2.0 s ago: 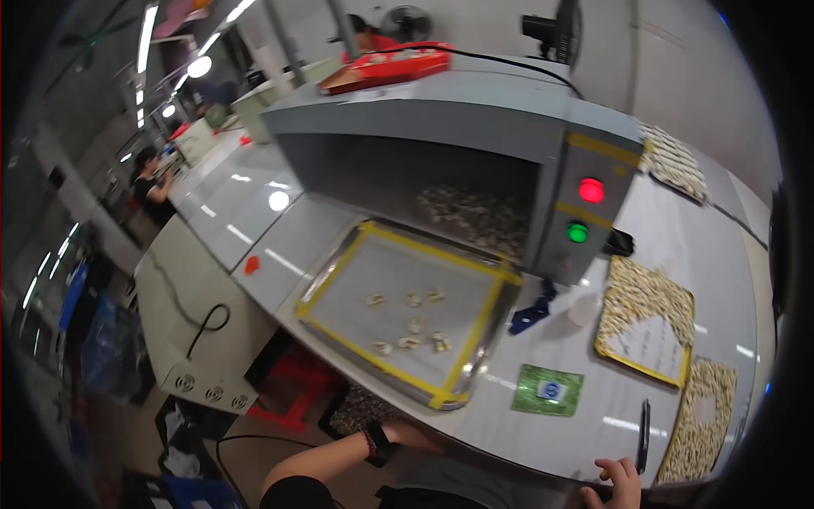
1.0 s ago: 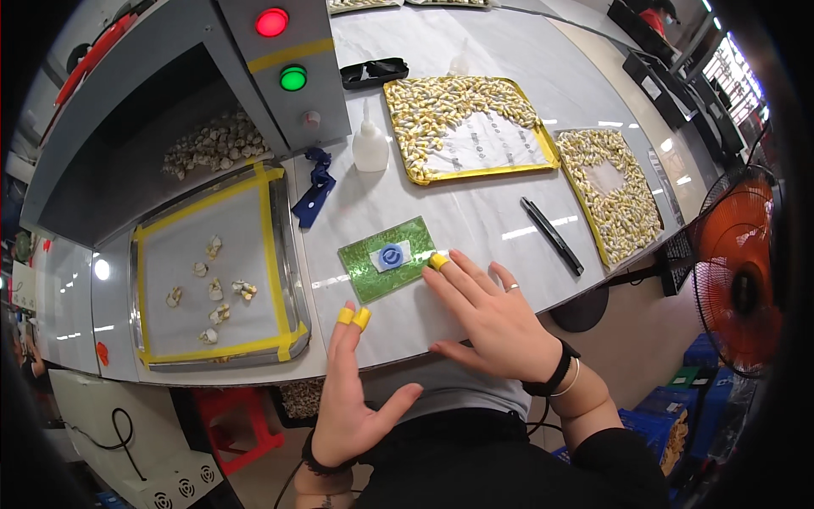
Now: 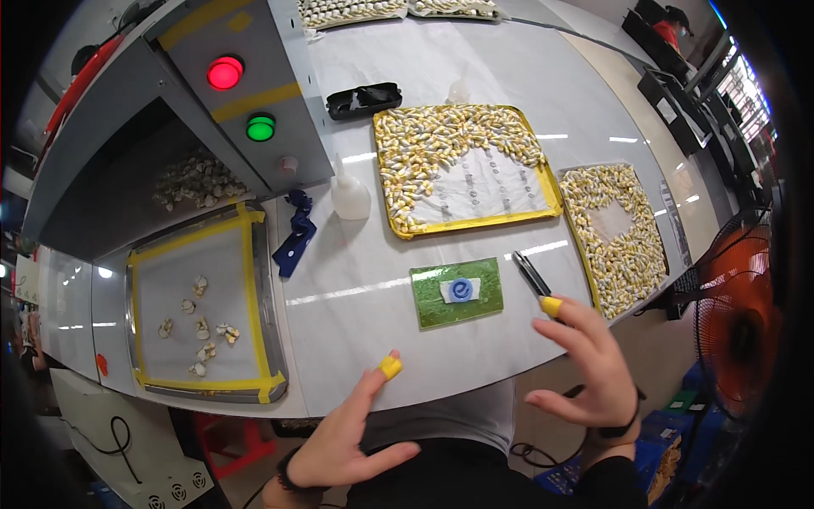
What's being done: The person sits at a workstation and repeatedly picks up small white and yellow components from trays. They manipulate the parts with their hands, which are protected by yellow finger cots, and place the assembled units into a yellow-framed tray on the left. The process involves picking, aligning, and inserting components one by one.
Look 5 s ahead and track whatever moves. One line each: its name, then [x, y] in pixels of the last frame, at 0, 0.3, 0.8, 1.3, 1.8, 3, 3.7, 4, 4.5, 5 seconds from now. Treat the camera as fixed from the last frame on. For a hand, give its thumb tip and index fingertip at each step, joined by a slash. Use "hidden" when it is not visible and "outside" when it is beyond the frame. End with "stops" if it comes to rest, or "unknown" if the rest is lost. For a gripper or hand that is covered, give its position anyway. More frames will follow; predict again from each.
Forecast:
translucent glue bottle: [350, 196] [350, 196] [367, 176] [539, 306] [524, 313] [356, 177] [342, 186] stops
white and yellow figurine torso: hidden hidden hidden hidden hidden [313, 463] [368, 394] [374, 382] [377, 389] [380, 384]
left hand: [419, 450]/[390, 363] [267, 472]/[242, 413] [170, 337]/[157, 290] [206, 207]/[197, 182] [184, 197]/[179, 189] [300, 472]/[341, 456] [354, 402]/[375, 375] [348, 383]/[387, 364] [358, 391]/[387, 370] [357, 390]/[389, 374]
right hand: [528, 396]/[539, 326] [440, 279]/[415, 194] [360, 197]/[363, 184] [529, 328]/[541, 306] [517, 332]/[539, 312] [367, 181]/[385, 159] [430, 209]/[417, 202] [459, 203]/[458, 198] [474, 244]/[469, 243] [493, 294]/[480, 287]

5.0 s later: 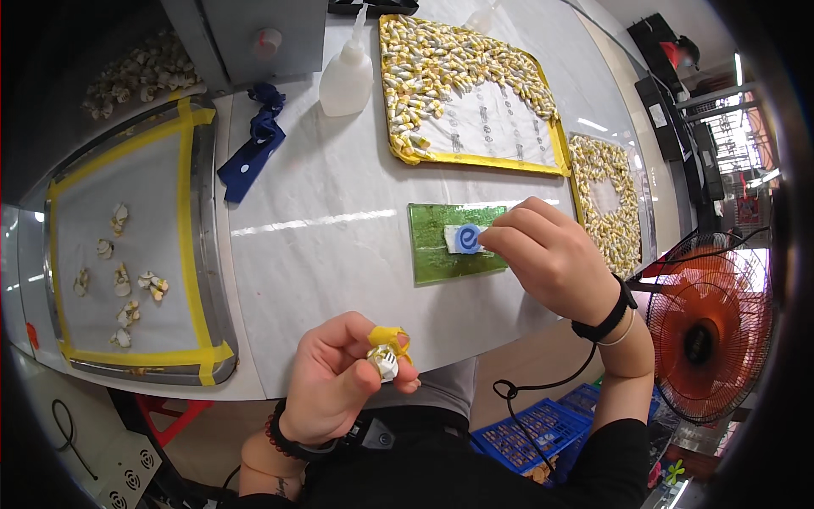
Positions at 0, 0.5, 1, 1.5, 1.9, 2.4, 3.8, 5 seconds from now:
white and yellow figurine torso: [384, 363] [423, 364] [443, 385] [405, 387] [408, 392] [403, 383] [448, 396] [438, 394]
small white and yellow limb: [480, 241] [485, 315] [454, 377] [428, 395] [428, 401] [422, 393] [474, 400] [425, 392]
small white and yellow limb: hidden hidden hidden hidden hidden [553, 223] [458, 382] [446, 405]
left hand: [359, 375]/[388, 345] [397, 352]/[430, 360] [418, 361]/[447, 379] [406, 402]/[422, 365] [417, 410]/[422, 369] [411, 403]/[410, 360] [452, 407]/[441, 379] [453, 408]/[432, 374]
right hand: [507, 250]/[498, 240] [498, 301]/[492, 301] [466, 343]/[452, 355] [624, 190]/[627, 158] [586, 190]/[587, 183] [571, 225]/[567, 218] [461, 378]/[472, 375] [453, 401]/[458, 396]

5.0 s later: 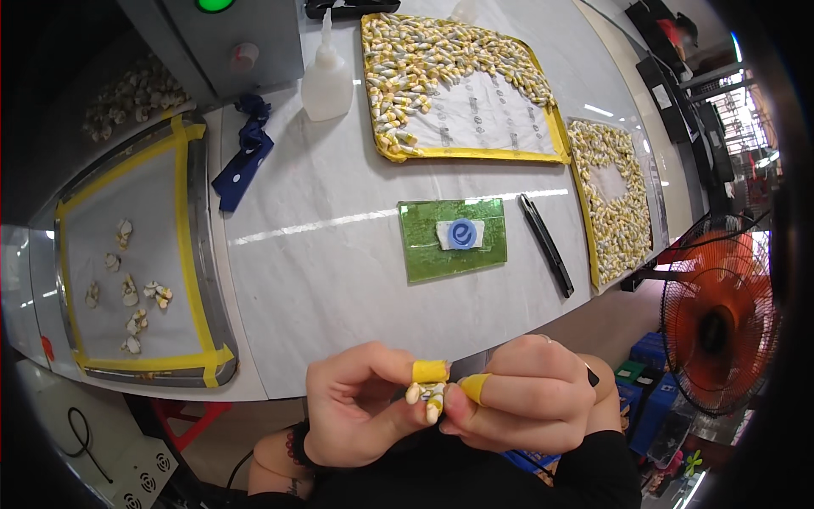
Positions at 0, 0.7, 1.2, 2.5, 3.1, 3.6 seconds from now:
white and yellow figurine torso: [429, 396] [435, 385] [199, 327] stops
white and yellow figurine torso: hidden hidden hidden [391, 426] [377, 394] [386, 385]
small white and yellow limb: [413, 393] [425, 378] hidden hidden hidden hidden
small white and yellow limb: [435, 407] [446, 391] hidden hidden hidden hidden
left hand: [435, 411]/[423, 375] [435, 400]/[433, 374] [123, 248]/[114, 205] [363, 427]/[394, 408] [356, 412]/[391, 369] [362, 396]/[394, 361]
right hand: [447, 402]/[447, 398] [455, 409]/[450, 404] [534, 337]/[530, 322] [485, 78]/[478, 70] [497, 243]/[498, 236] [502, 245]/[485, 234]

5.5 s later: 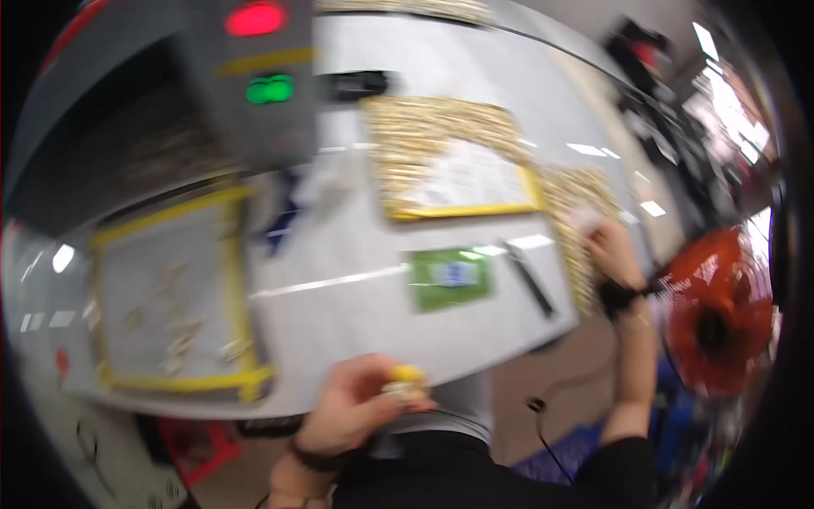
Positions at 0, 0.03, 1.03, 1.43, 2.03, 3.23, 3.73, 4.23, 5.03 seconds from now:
white and yellow figurine torso: [402, 391] [389, 396] [378, 416] [392, 422] [407, 417] [412, 406] [430, 418] [334, 415] [187, 379]
small white and yellow limb: hidden hidden [398, 409] [410, 414] [425, 409] [408, 398] [426, 403] hidden hidden
small white and yellow limb: hidden hidden [538, 267] [455, 284] [438, 373] [424, 398] [438, 415] hidden hidden
left hand: [421, 404]/[433, 378] [400, 408]/[412, 381] [389, 412]/[400, 384] [401, 420]/[399, 386] [417, 412]/[394, 386] [427, 403]/[412, 371] [429, 416]/[431, 396] [166, 344]/[158, 317] [381, 487]/[368, 484]
right hand: [600, 249]/[600, 247] [589, 240]/[590, 237] [542, 265]/[549, 260] [476, 288]/[470, 280] [453, 363]/[450, 349] [448, 393]/[446, 378] [440, 413]/[438, 397] [508, 333]/[504, 307] [424, 206]/[415, 199]

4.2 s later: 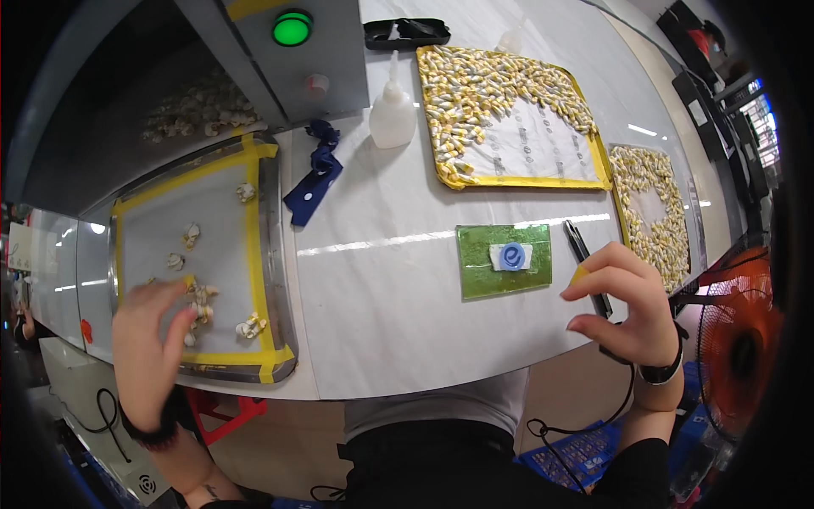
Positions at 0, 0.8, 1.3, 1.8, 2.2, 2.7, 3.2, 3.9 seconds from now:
white and yellow figurine torso: [361, 404] [204, 351] stops
white and yellow figurine torso: hidden hidden [414, 407] [411, 392] [450, 376] [472, 395] [428, 398] [406, 427]
small white and yellow limb: hidden hidden hidden [514, 262] [509, 287] [489, 342] [465, 394] [445, 430]
left hand: [181, 315]/[173, 286] [401, 495]/[387, 487] [407, 419]/[438, 375] [386, 403]/[420, 370] [417, 376]/[465, 364] [438, 361]/[494, 375] [435, 396]/[460, 377] [412, 444]/[438, 402]
right hand: [570, 330]/[572, 299] [487, 166]/[477, 156] [516, 189]/[514, 182] [542, 268]/[530, 261] [530, 294]/[524, 284] [489, 373]/[481, 366] [563, 322]/[554, 310] [647, 190]/[649, 181]

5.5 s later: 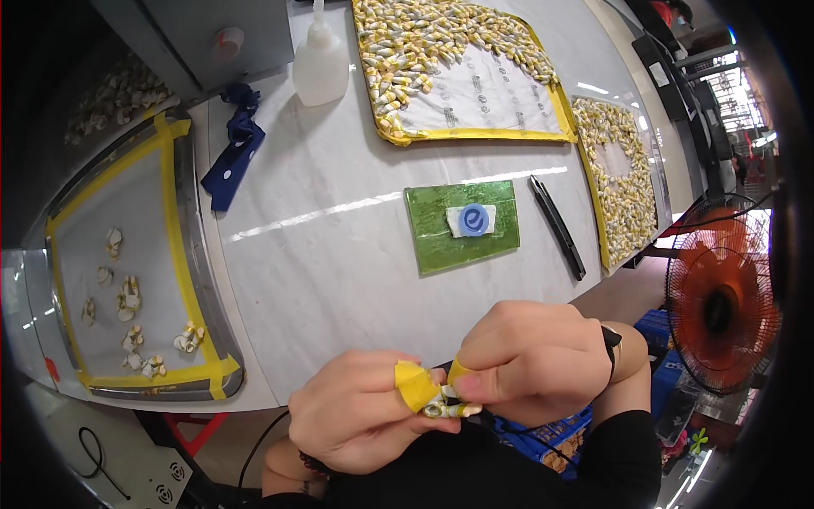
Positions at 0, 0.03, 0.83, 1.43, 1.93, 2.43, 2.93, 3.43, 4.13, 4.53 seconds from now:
white and yellow figurine torso: [439, 406] [439, 409] [421, 390] [440, 416] [121, 280] stops
white and yellow figurine torso: hidden hidden hidden hidden hidden hidden [434, 452] [400, 392] [454, 391] [457, 418]
small white and yellow limb: [468, 410] [468, 413] [407, 404] hidden hidden hidden hidden hidden hidden hidden
small white and yellow limb: [449, 391] [451, 394] [431, 409] [448, 433] hidden hidden hidden hidden hidden hidden
small white and yellow limb: hidden hidden hidden hidden hidden hidden hidden [484, 222] [459, 381] [459, 404]
left hand: [456, 413]/[434, 390] [456, 413]/[433, 391] [437, 415]/[417, 365] [414, 425]/[412, 403] [95, 149]/[86, 118] [97, 295]/[119, 296] [431, 472]/[457, 426] [378, 416]/[413, 362] [421, 374]/[461, 390] [434, 399]/[461, 406]
right hand: [456, 387]/[464, 384] [455, 387]/[466, 385] [466, 409]/[468, 390] [472, 428]/[460, 403] [579, 297]/[591, 264] [530, 105]/[531, 91] [479, 63]/[470, 58] [514, 227]/[501, 218] [486, 363]/[483, 363] [493, 401]/[486, 385]

